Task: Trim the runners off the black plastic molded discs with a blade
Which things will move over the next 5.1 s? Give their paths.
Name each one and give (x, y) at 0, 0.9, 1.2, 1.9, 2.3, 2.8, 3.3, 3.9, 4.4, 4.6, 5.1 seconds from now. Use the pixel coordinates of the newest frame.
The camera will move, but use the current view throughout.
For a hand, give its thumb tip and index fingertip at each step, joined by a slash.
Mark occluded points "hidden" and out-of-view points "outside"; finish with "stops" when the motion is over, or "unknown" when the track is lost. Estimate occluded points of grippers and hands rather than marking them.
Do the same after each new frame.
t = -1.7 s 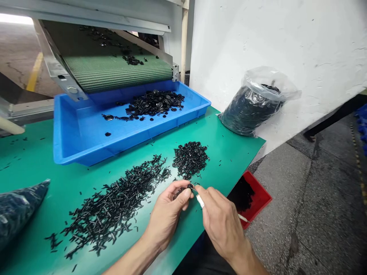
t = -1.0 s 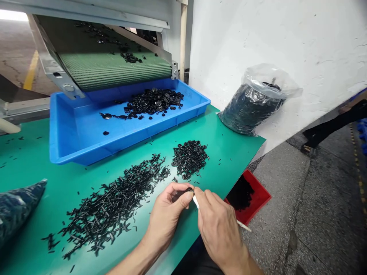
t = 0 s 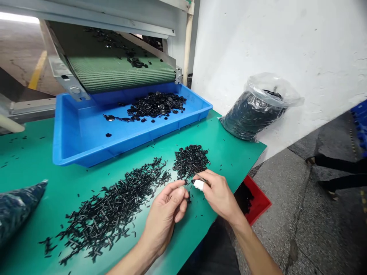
white-handled trimming knife: (198, 180) (210, 215) (217, 202) (222, 210) (222, 219) (215, 194) (210, 192) (215, 207) (218, 214) (218, 216) (212, 196)
black plastic disc: (193, 182) (191, 193) (189, 190) (192, 195) (191, 198) hidden hidden hidden hidden hidden hidden
black plastic disc: hidden hidden hidden hidden hidden hidden (191, 186) (188, 190) (190, 192) (188, 194) (182, 192)
left hand: (184, 187)/(186, 185) (192, 196)/(193, 193) (190, 193)/(190, 189) (195, 196)/(195, 190) (196, 198)/(196, 196) (177, 186)/(181, 186) (185, 188)/(187, 190) (189, 191)/(191, 187) (191, 194)/(191, 189) (193, 196)/(190, 191) (185, 189)/(186, 192)
right hand: (203, 182)/(192, 183) (191, 198)/(194, 196) (212, 203)/(200, 187) (208, 203)/(196, 200) (204, 205)/(197, 212) (199, 186)/(188, 181) (202, 188)/(192, 186) (205, 203)/(191, 191) (201, 202)/(192, 192) (198, 203)/(191, 197) (202, 189)/(200, 202)

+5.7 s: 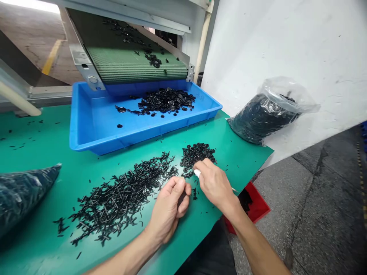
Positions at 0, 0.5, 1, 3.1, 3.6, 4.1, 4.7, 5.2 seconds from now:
white-handled trimming knife: (220, 181) (224, 203) (197, 197) (210, 208) (209, 209) (224, 206) (208, 198) (221, 204)
black plastic disc: hidden hidden hidden hidden hidden (178, 164) (174, 163) (191, 192)
left hand: (185, 177)/(187, 190) (167, 164)/(171, 170) outside unknown
right hand: (202, 170)/(195, 171) (209, 186)/(203, 189) (177, 185)/(170, 186) (185, 202)/(180, 205) (188, 205)/(181, 208) (207, 197)/(196, 191) (190, 192)/(178, 180) (211, 198)/(200, 195)

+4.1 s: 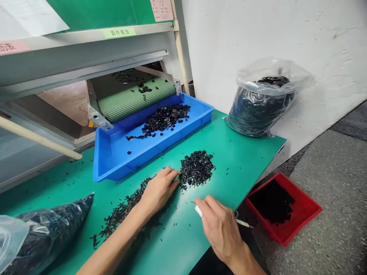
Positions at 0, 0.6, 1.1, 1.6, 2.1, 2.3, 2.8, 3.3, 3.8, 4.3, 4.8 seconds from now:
white-handled trimming knife: (225, 215) (208, 208) (217, 214) (216, 218) (218, 220) (219, 223) (215, 219) (219, 193) (198, 200) (215, 214) (212, 215)
black plastic disc: (178, 177) (166, 179) (186, 205) (187, 209) (188, 211) (189, 209) (189, 210) hidden hidden hidden hidden
left hand: (178, 180)/(181, 176) (169, 181)/(168, 178) (187, 208)/(186, 202) (189, 212)/(189, 207) (191, 214)/(192, 211) (192, 212)/(193, 210) (190, 212)/(195, 211) (173, 196)/(174, 198) (176, 195)/(186, 194) (180, 199)/(183, 194) (183, 202)/(185, 199)
right hand: (206, 207)/(195, 202) (190, 203)/(178, 192) (208, 208)/(197, 207) (208, 217)/(194, 213) (204, 217)/(194, 213) (203, 216)/(195, 212) (207, 217)/(200, 225) (196, 185)/(193, 185) (193, 195)/(179, 195) (197, 204)/(187, 197) (192, 205)/(188, 207)

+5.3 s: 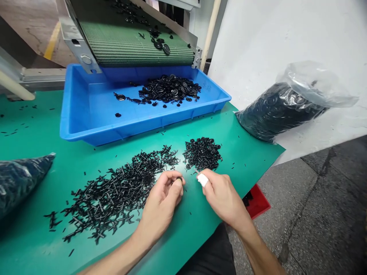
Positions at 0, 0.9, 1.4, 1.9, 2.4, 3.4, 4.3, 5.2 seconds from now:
white-handled trimming knife: (216, 186) (220, 199) (218, 204) (219, 203) (211, 200) (239, 188) (219, 190) (223, 202)
left hand: (181, 180)/(183, 180) (184, 179)/(188, 176) (188, 182)/(187, 178) (189, 183)/(188, 181) (189, 185)/(188, 183) (185, 171)/(184, 174) (205, 191)/(200, 193) (202, 191)/(200, 186)
right hand: (206, 180)/(201, 186) (208, 191)/(194, 180) (196, 191)/(189, 187) (199, 193)/(191, 195) (200, 193)/(193, 200) (226, 180)/(215, 174) (206, 192)/(204, 193) (218, 202)/(202, 186)

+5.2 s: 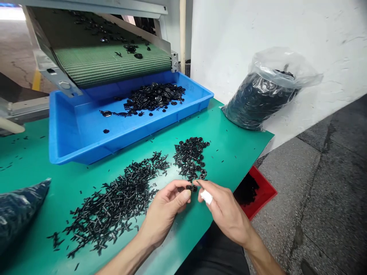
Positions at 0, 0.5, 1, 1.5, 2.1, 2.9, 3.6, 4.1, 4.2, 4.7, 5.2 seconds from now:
white-handled trimming knife: (213, 196) (219, 200) (223, 203) (227, 207) (226, 208) (227, 176) (219, 179) (209, 179) (207, 179) (212, 192) (216, 199)
black plastic disc: (189, 188) (188, 189) (190, 193) (193, 194) (196, 197) hidden hidden hidden hidden hidden hidden
left hand: (191, 189)/(192, 185) (192, 191)/(193, 189) (196, 195)/(198, 193) (198, 197)/(197, 193) (200, 200)/(200, 199) (184, 184)/(187, 186) (185, 179)/(188, 180) (189, 182)/(193, 181) (189, 182)/(193, 184) (186, 180)/(188, 179) (186, 181)/(188, 178)
right hand: (210, 197)/(192, 185) (215, 197)/(197, 188) (217, 204)/(197, 193) (218, 203)/(199, 193) (211, 206)/(198, 197) (212, 172)/(199, 169) (208, 171)/(199, 172) (198, 183)/(196, 187) (196, 184)/(193, 185) (209, 191)/(195, 182) (210, 197)/(193, 188)

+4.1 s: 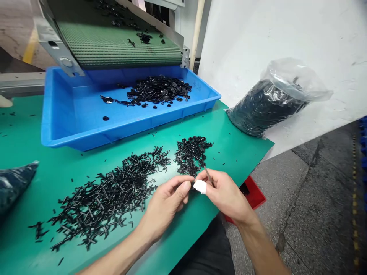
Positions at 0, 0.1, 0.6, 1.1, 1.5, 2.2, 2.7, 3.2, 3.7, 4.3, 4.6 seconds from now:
white-handled trimming knife: (211, 180) (209, 180) (213, 194) (216, 201) (217, 202) (222, 207) (213, 202) (218, 199) (210, 194) (219, 207) (215, 208)
black plastic disc: hidden hidden hidden hidden hidden hidden hidden (195, 188) (192, 187) (188, 180) (188, 182)
left hand: (192, 181)/(194, 180) (192, 182)/(194, 183) (189, 179)/(190, 178) (189, 180)/(190, 177) (186, 177)/(186, 176) (194, 190)/(187, 186) (192, 188)/(188, 185) (177, 170)/(180, 171) (191, 181)/(194, 185) (190, 181)/(190, 177) (191, 184)/(189, 179)
right hand: (200, 183)/(198, 187) (197, 184)/(195, 185) (210, 192)/(196, 182) (210, 198)/(193, 188) (211, 199)/(193, 186) (207, 201)/(193, 189) (202, 198)/(191, 201) (205, 192)/(194, 184) (207, 191)/(190, 188) (206, 195)/(194, 196) (199, 194)/(189, 191)

